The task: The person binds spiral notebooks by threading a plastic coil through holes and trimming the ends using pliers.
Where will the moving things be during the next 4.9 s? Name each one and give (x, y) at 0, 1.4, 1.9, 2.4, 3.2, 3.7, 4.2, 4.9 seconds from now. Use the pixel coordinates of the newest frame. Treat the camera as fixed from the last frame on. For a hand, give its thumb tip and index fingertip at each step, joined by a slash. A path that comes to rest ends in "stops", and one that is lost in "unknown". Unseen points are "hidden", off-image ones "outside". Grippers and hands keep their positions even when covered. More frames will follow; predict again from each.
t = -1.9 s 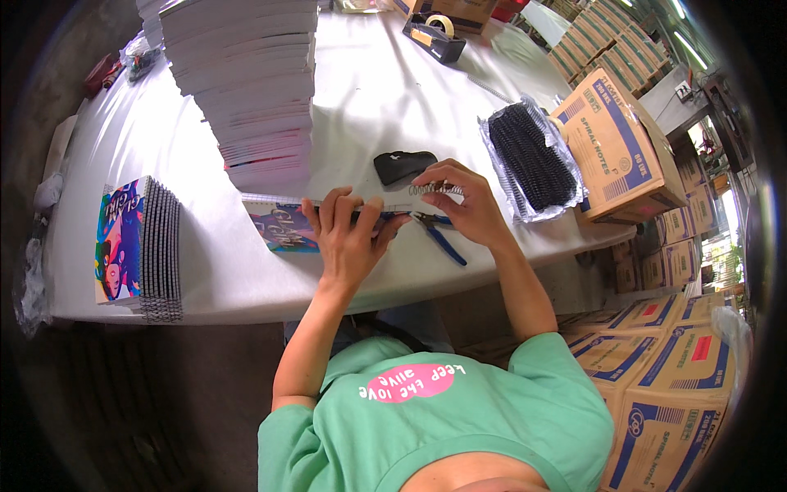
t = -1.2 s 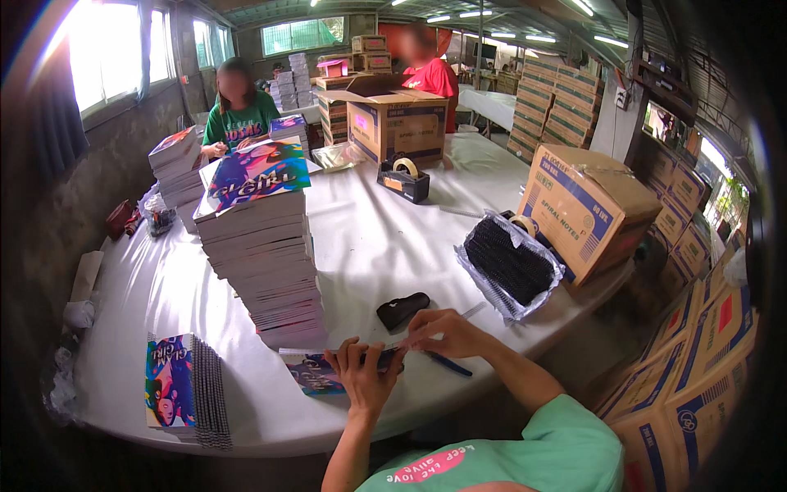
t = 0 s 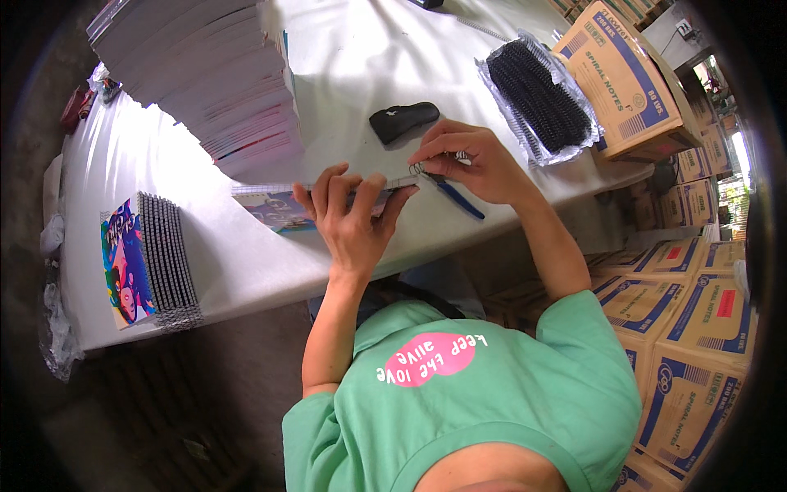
colorful Glam Girl notebook: (307, 204) (298, 213) (301, 216) (307, 214) (344, 214) (343, 214) (353, 208) (360, 220)
black spiral coil: (460, 157) (463, 201) (443, 222) (447, 222) (419, 191) (389, 206) (367, 190) (372, 204)
black rubber pad: (403, 122) (403, 122) (404, 123) (431, 188) (395, 154) (416, 188) (313, 172) (317, 189)
left hand: (410, 191)/(384, 186) (391, 215)/(374, 203) (404, 223)/(371, 212) (403, 228)/(367, 220) (356, 215)/(310, 198) (353, 214)/(297, 199) (345, 210)/(285, 190) (340, 213)/(262, 187)
right hand: (431, 167)/(417, 160) (424, 155)/(399, 143) (427, 138)/(408, 122) (432, 206)/(410, 195) (399, 178)/(377, 165) (372, 169)/(346, 163) (347, 171)/(329, 164) (323, 177)/(288, 176)

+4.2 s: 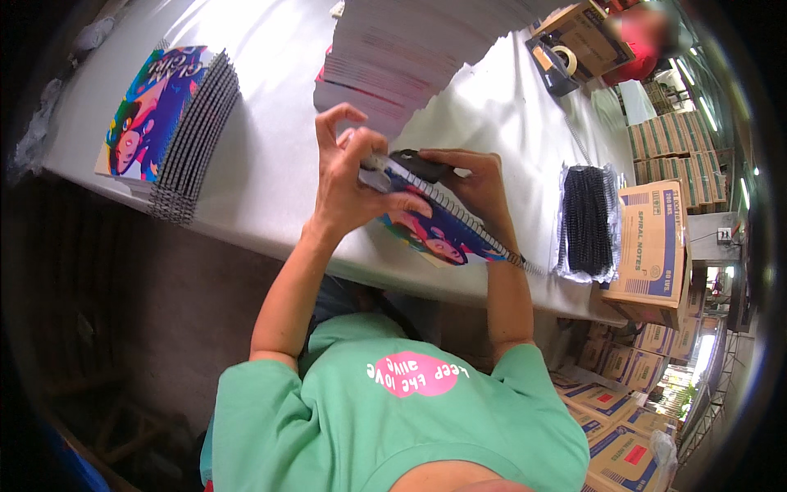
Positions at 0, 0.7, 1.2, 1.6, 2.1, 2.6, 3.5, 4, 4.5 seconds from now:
colorful Glam Girl notebook: (428, 219) (425, 233) (432, 198) (469, 182) (479, 181) (439, 212) (167, 107) (153, 106) (153, 106)
black spiral coil: (457, 215) (454, 229) (463, 173) (493, 180) (504, 188) (469, 168) (129, 99) stops
black rubber pad: (422, 165) (425, 185) (514, 178) stops
blue-handled pliers: (501, 263) (501, 263) (501, 263) (492, 257) (475, 268) (490, 249) (497, 256) stops
left hand: (425, 217)/(387, 161) (418, 217)/(362, 140) (405, 165)/(390, 158) (449, 205)/(451, 182) (445, 214)/(465, 198) (354, 180)/(303, 121) (100, 158)/(102, 145) (79, 166)/(81, 155) outside
right hand: (447, 185)/(437, 169) (426, 176)/(404, 153) (495, 236)/(512, 209) (477, 268)/(494, 240) (476, 285)/(467, 256) (482, 258)/(497, 233) (227, 42)/(232, 32) (193, 42)/(200, 19) outside

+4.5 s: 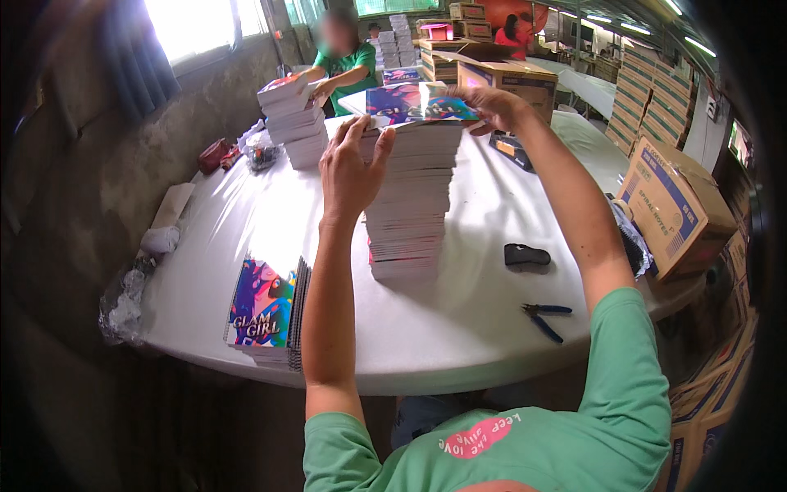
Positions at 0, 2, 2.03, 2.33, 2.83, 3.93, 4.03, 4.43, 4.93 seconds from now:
black rubber pad: (526, 256) (526, 256) (526, 256) (526, 256) (526, 256) (526, 256) (526, 256) (526, 256) (546, 254)
colorful Glam Girl notebook: (421, 106) (443, 309) (445, 309) (445, 311) (450, 306) (452, 307) (452, 307) (447, 309) (450, 313)
black spiral coil: hidden hidden hidden hidden (596, 235) (549, 304) (547, 306) (543, 305) (550, 317)
left hand: (386, 134)/(360, 121) (504, 317)/(505, 303) (505, 317)/(505, 302) (504, 317)/(504, 302) (509, 314)/(509, 297) (522, 313)/(509, 301) (522, 314)/(509, 299) (512, 312)/(498, 298) (511, 322)/(493, 308)
right hand: (444, 97)/(450, 108) (587, 242)/(583, 221) (590, 243)/(586, 218) (590, 241)/(596, 213) (597, 217)/(590, 201) (545, 311)/(534, 299) (546, 317)/(531, 301) (534, 309)/(524, 304) (548, 258)/(544, 245)

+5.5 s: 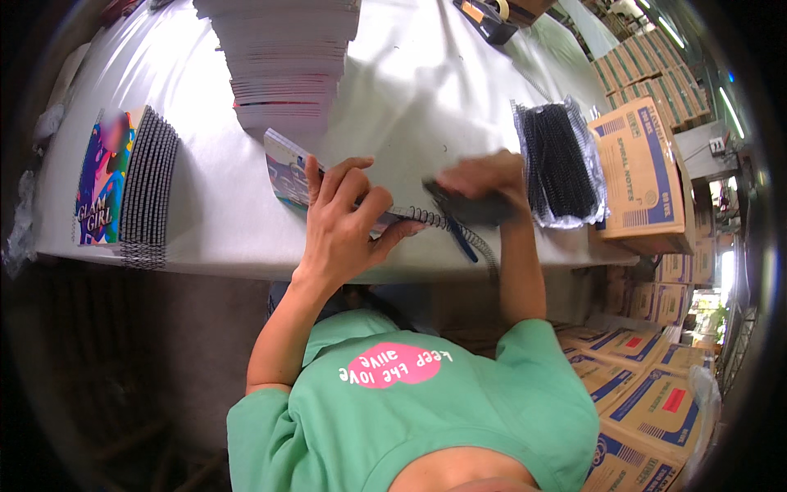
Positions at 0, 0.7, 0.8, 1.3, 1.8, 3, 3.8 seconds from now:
black rubber pad: (470, 205) (424, 207) (410, 150) (398, 208) (330, 146) (409, 126) (409, 126)
blue-handled pliers: (462, 242) (462, 242) (462, 242) (462, 242) (462, 242) (391, 220) (375, 258)
colorful Glam Girl notebook: (326, 191) (352, 195) (364, 200) (345, 196) (362, 211) (371, 151) (380, 149)
black spiral coil: (470, 234) (444, 212) (435, 201) (420, 218) (401, 205) (378, 137) (383, 135)
left hand: (411, 221)/(386, 199) (372, 198)/(330, 169) (373, 201)/(332, 172) (360, 198)/(308, 166) (348, 199)/(280, 151) (332, 183)/(323, 157) (339, 198)/(341, 172)
right hand: (475, 208)/(459, 206) (415, 179)/(399, 170) (406, 160)/(391, 148) (403, 180)/(383, 186) (370, 168)/(340, 150) (387, 244)/(384, 200) (379, 259)/(366, 220)

